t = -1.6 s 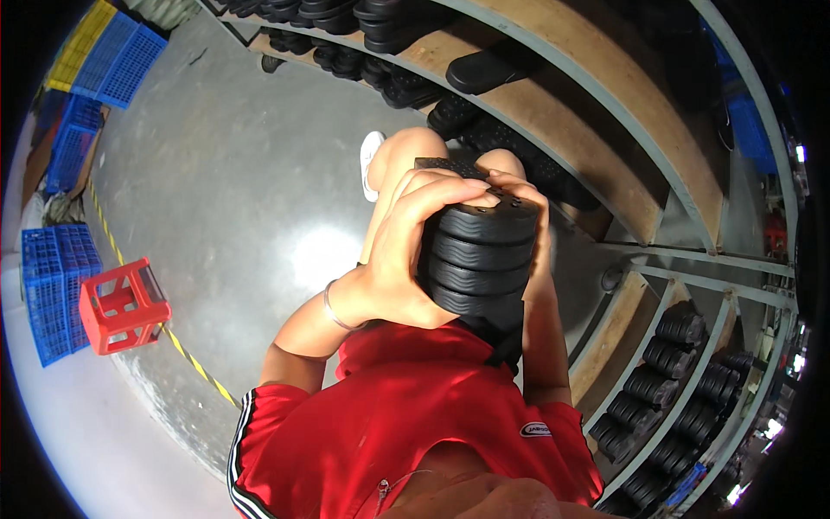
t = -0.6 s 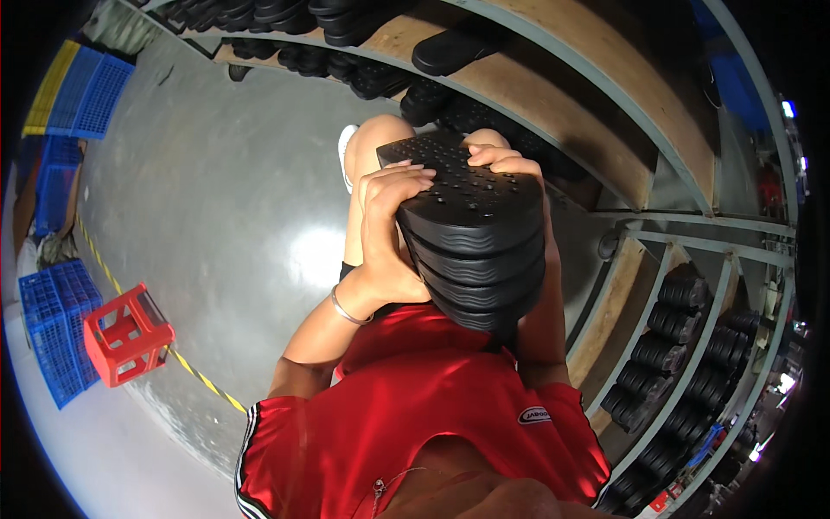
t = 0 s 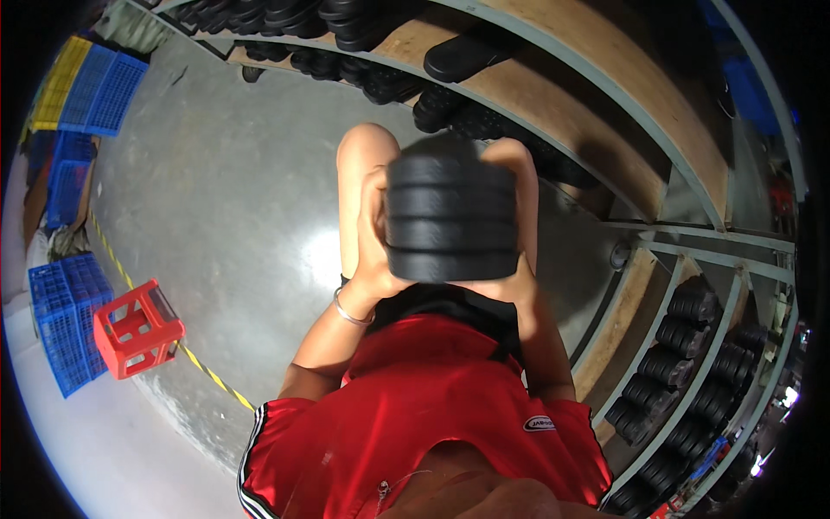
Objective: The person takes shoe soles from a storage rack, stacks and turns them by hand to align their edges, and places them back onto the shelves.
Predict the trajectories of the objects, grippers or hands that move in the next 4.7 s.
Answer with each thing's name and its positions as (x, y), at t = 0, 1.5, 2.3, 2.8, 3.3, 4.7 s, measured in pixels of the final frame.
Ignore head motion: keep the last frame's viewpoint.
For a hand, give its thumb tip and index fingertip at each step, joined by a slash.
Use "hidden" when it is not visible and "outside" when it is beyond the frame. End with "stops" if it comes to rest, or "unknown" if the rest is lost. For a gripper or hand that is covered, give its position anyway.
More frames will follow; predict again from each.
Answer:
stack of black shoe soles: (451, 214) (475, 203) (426, 219) (430, 216) (437, 215) (596, 366)
left hand: (451, 256)/(416, 178) (472, 257)/(419, 153) (395, 192)/(440, 176) (409, 174)/(449, 160) (391, 188)/(431, 175) (548, 352)/(579, 302)
right hand: (450, 277)/(494, 185) (494, 197)/(477, 172) (462, 267)/(488, 178) (486, 175)/(489, 160) (486, 188)/(489, 165) (570, 380)/(580, 352)

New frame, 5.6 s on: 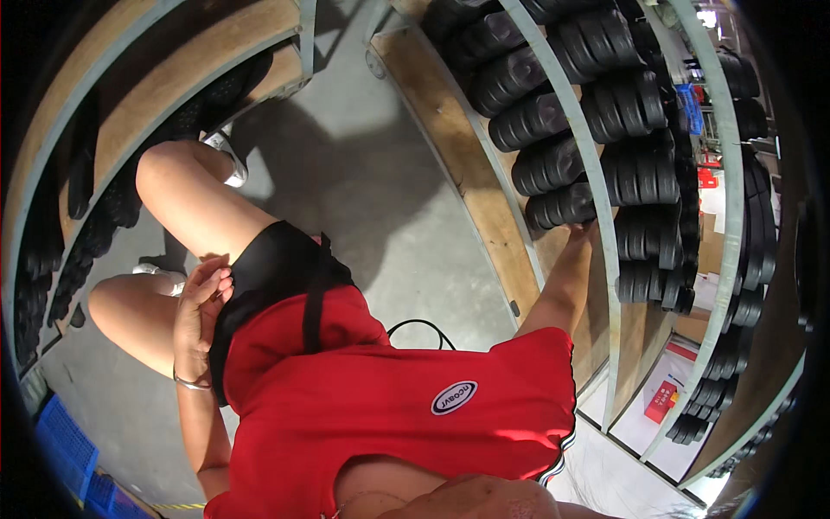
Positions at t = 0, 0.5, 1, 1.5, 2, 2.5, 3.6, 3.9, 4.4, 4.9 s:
stack of black shoe soles: (562, 206) (591, 205) (480, 282) hidden hidden hidden hidden hidden hidden hidden
stack of black and purple soles: hidden hidden hidden hidden hidden hidden (68, 160) (103, 202) (102, 222) (80, 215)
black shoe sole: hidden hidden hidden (30, 262) (36, 257) (70, 175) hidden hidden hidden hidden
left hand: (216, 276)/(221, 261) (219, 273)/(225, 256) (188, 260)/(178, 246) (95, 237)/(92, 230) (41, 253)/(52, 248) (91, 165)/(97, 173) (54, 265)/(61, 241) (61, 249)/(76, 216) (81, 219)/(91, 217) (70, 220)/(87, 214)
right hand: (597, 193)/(585, 183) (604, 207)/(595, 191) (255, 168)/(246, 149) (65, 247)/(69, 239) (47, 216)/(52, 217) (101, 146)/(108, 144) (62, 148)/(64, 143) (84, 135)/(93, 133) (58, 266)/(43, 255) (94, 251)/(86, 254)

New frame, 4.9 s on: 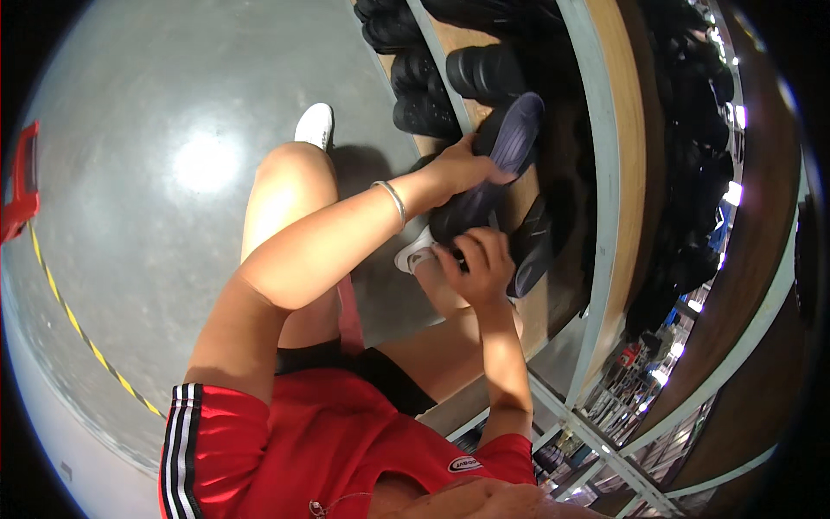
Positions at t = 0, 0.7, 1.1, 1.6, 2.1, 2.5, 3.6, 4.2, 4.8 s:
black shoe sole: (532, 253) (532, 253) (532, 253) (532, 250) (535, 247) (539, 244) (525, 183) stops
stack of black and purple soles: (490, 166) (472, 192) (480, 184) (496, 192) (505, 139) (502, 89) (536, 130) stops
black shoe sole: (499, 71) (515, 99) (560, 244) hidden hidden hidden hidden hidden hidden
left hand: (503, 166)/(473, 144) (480, 189)/(453, 152) (474, 189)/(464, 156) (501, 196)/(495, 163) (513, 131)/(521, 114) (505, 72)/(502, 41) (512, 97)/(486, 73) (506, 87)/(491, 79) (507, 82)/(495, 81)
right hand: (460, 241)/(469, 235) (537, 115)/(530, 115) (583, 260)/(590, 253) (578, 216)/(591, 212) (544, 208)/(561, 199) (557, 270)/(544, 264) (642, 443)/(623, 454) (615, 492)/outside (620, 453)/(538, 495)

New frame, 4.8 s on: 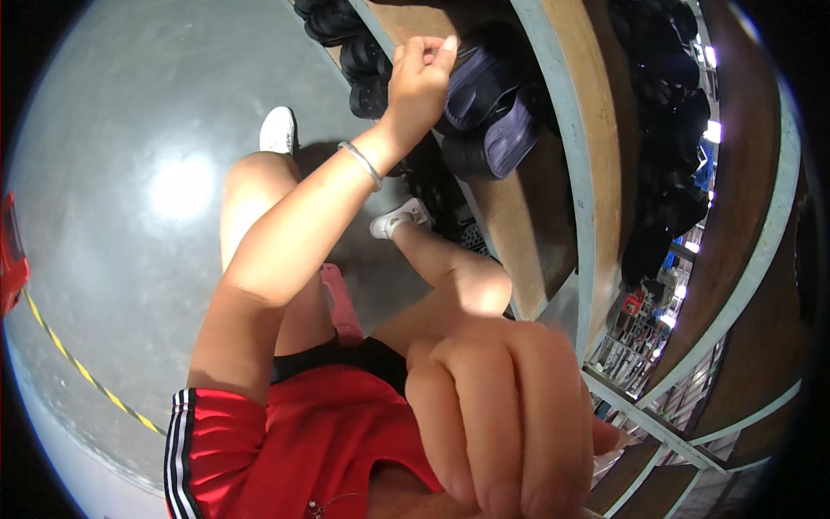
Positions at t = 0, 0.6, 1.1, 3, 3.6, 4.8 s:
left hand: (455, 47)/(445, 49) (473, 84)/(492, 97) (432, 218)/(454, 195) outside outside outside
right hand: (621, 422)/(527, 478) (567, 192)/(540, 161) (506, 252)/(481, 239) (369, 253)/(366, 250) (327, 232)/(323, 232) (338, 239)/(336, 237)

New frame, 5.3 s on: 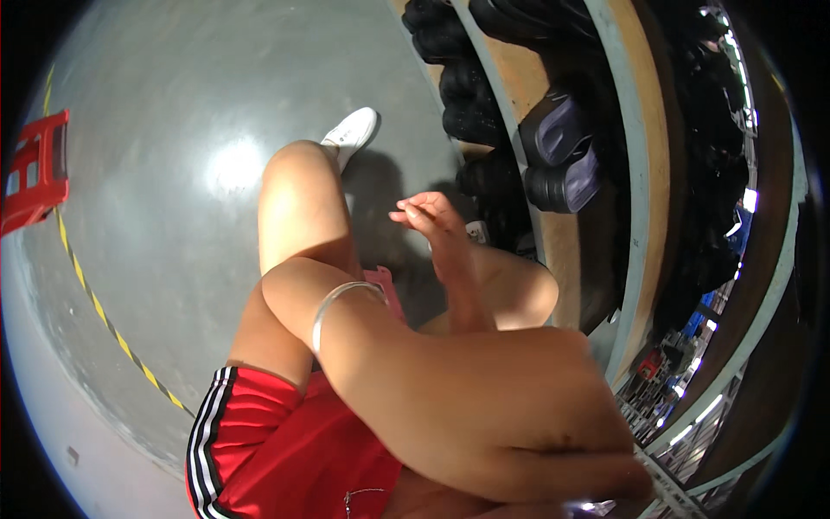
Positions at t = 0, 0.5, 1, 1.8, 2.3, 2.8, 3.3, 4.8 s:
black shoe sole: hidden hidden outside (577, 162) (514, 310) (569, 233) (591, 170) hidden
left hand: (569, 512)/(564, 493) (642, 400)/(673, 402) (538, 400)/(589, 391) (480, 45)/(492, 56) (502, 329)/(522, 307) (556, 245)/(551, 227) (542, 154)/(523, 123) (528, 89)/(534, 99)
right hand: (414, 210)/(412, 204) (521, 92)/(522, 88) outside (586, 251)/(595, 258) (605, 303)/(602, 293) (579, 261)/(573, 239) (600, 190)/(584, 184) (500, 1)/outside

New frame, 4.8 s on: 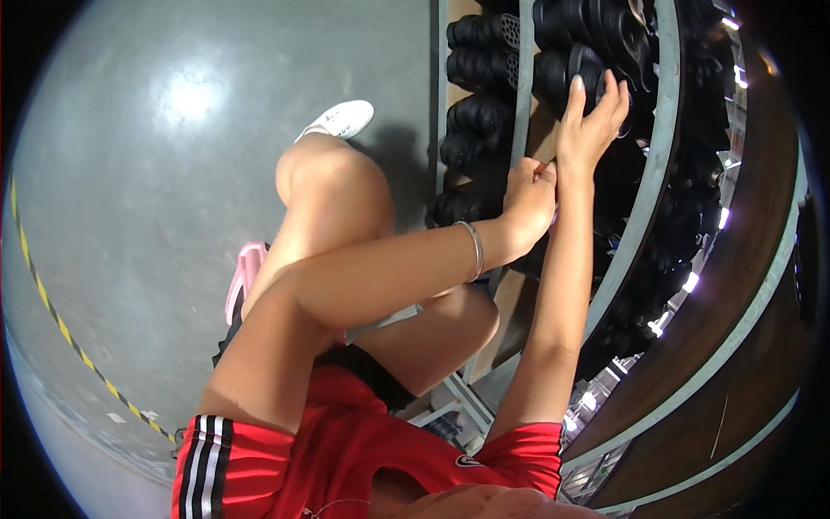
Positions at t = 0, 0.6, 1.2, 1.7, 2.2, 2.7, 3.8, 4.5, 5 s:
stack of black and purple soles: hidden (563, 202) (563, 202) (563, 202) (563, 202) (541, 157) (524, 215) (371, 354) (407, 366)
black shoe sole: (629, 32) (625, 24) (627, 33) (624, 91) (560, 251) hidden hidden hidden hidden
left hand: (551, 169)/(549, 175) (550, 163)/(549, 164) (548, 173)/(540, 168) (556, 93)/(560, 101) (551, 229)/(568, 210) (565, 163)/(559, 158) (567, 187)/(546, 185) (357, 310)/(368, 305) (406, 389)/(407, 347)
right hand: (575, 83)/(613, 77) (593, 38)/(623, 42) (602, 34)/(621, 26) (577, 128)/(592, 132) (523, 312)/(545, 314) (479, 355)/(484, 355) (457, 334)/(470, 329) (405, 387)/(384, 368) (402, 415)/(405, 359)

